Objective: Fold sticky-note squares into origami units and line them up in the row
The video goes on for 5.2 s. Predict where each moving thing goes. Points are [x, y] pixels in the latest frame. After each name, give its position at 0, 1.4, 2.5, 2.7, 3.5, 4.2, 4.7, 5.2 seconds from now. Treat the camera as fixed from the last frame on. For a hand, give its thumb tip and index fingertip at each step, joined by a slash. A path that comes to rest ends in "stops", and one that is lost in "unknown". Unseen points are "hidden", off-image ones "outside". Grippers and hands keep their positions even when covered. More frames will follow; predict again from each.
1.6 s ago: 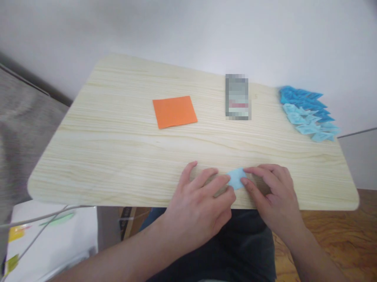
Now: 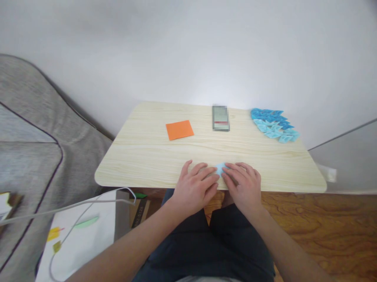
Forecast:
left hand: [216, 184]/[220, 180] [216, 184]/[221, 179] [215, 184]/[221, 176] [215, 183]/[220, 174] [211, 171]/[218, 171] [216, 172]/[218, 174] [216, 168]/[213, 171] [216, 167]/[212, 170]
right hand: [225, 175]/[223, 171] [231, 168]/[226, 162] [228, 172]/[227, 163] [227, 172]/[227, 163] [229, 178]/[223, 172] [227, 177]/[224, 170] [224, 172]/[224, 171] [223, 171]/[224, 170]

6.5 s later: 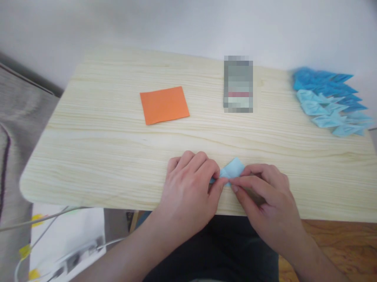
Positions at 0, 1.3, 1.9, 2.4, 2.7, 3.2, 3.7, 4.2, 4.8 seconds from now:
light blue folded paper: [232, 172] [227, 183] [232, 145] [229, 142] [231, 142] [230, 141] stops
left hand: [224, 178]/[215, 181] [215, 166]/[217, 163] [220, 130]/[223, 132] [218, 129]/[221, 131] [223, 141]/[226, 145] [217, 157]/[227, 155] [219, 157]/[227, 152] [218, 159]/[229, 156] [219, 160]/[230, 158]
right hand: [238, 187]/[232, 183] [241, 214]/[231, 198] [243, 160]/[232, 151] [245, 158]/[235, 153] [243, 159]/[236, 157] [244, 152]/[241, 151] [238, 146]/[237, 146] [235, 145]/[235, 142] [236, 144]/[236, 142]

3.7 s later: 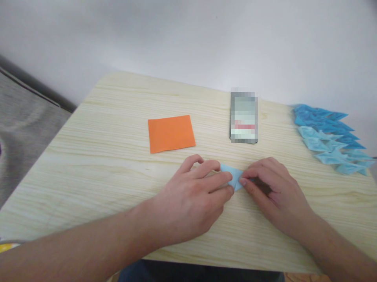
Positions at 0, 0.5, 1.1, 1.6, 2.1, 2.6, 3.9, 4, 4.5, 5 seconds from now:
light blue folded paper: [234, 177] [233, 178] [234, 178] [234, 178] [237, 179] [241, 182] [252, 187] [249, 197] [248, 224] [241, 220]
left hand: [226, 196]/[234, 190] [225, 198]/[236, 194] [226, 200]/[237, 196] [226, 203]/[236, 196] [226, 207]/[234, 198] [228, 205]/[237, 202] [241, 188]/[242, 184] [244, 191]/[245, 189] [249, 230]/[252, 224] [237, 233]/[242, 224]
right hand: [245, 183]/[244, 183] [242, 180]/[241, 176] [242, 180]/[242, 177] [239, 180]/[242, 177] [247, 180]/[246, 175] [256, 178]/[248, 168] [246, 192]/[258, 181] [256, 194]/[269, 174] [260, 221]/[261, 213] [256, 229]/[258, 220]

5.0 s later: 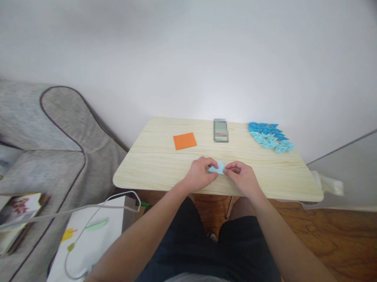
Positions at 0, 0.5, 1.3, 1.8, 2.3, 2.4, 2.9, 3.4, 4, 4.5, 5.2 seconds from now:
left hand: [217, 174]/[218, 169] [217, 176]/[217, 170] [217, 175]/[217, 172] [217, 177]/[217, 178] [217, 176]/[217, 176] [217, 177]/[216, 176] [216, 175]/[213, 174] [215, 173]/[211, 173] [213, 172]/[218, 168] stops
right hand: [225, 170]/[226, 169] [224, 171]/[225, 170] [225, 172]/[225, 171] [226, 174]/[223, 173] [225, 176]/[222, 176] [225, 176]/[222, 176] [223, 175]/[223, 175] stops

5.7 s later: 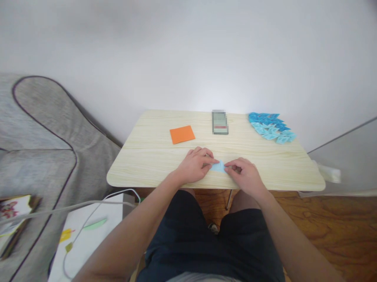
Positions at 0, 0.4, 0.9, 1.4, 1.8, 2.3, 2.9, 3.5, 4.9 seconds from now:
light blue folded paper: [219, 167] [220, 167] [222, 167] [222, 169] [225, 162] [224, 163] [221, 170] stops
left hand: [210, 166]/[220, 164] [211, 166]/[220, 164] [218, 169]/[224, 164] [219, 171]/[225, 164] [227, 160]/[225, 161] [225, 165]/[227, 163] [214, 175]/[215, 175] [218, 173]/[218, 173] [217, 171]/[214, 171]
right hand: [226, 168]/[225, 167] [230, 169]/[225, 167] [232, 171]/[228, 164] [232, 171]/[230, 163] [232, 168]/[232, 161] [232, 168]/[230, 167] [228, 176]/[226, 174] [227, 173]/[226, 174] [227, 170]/[228, 171]

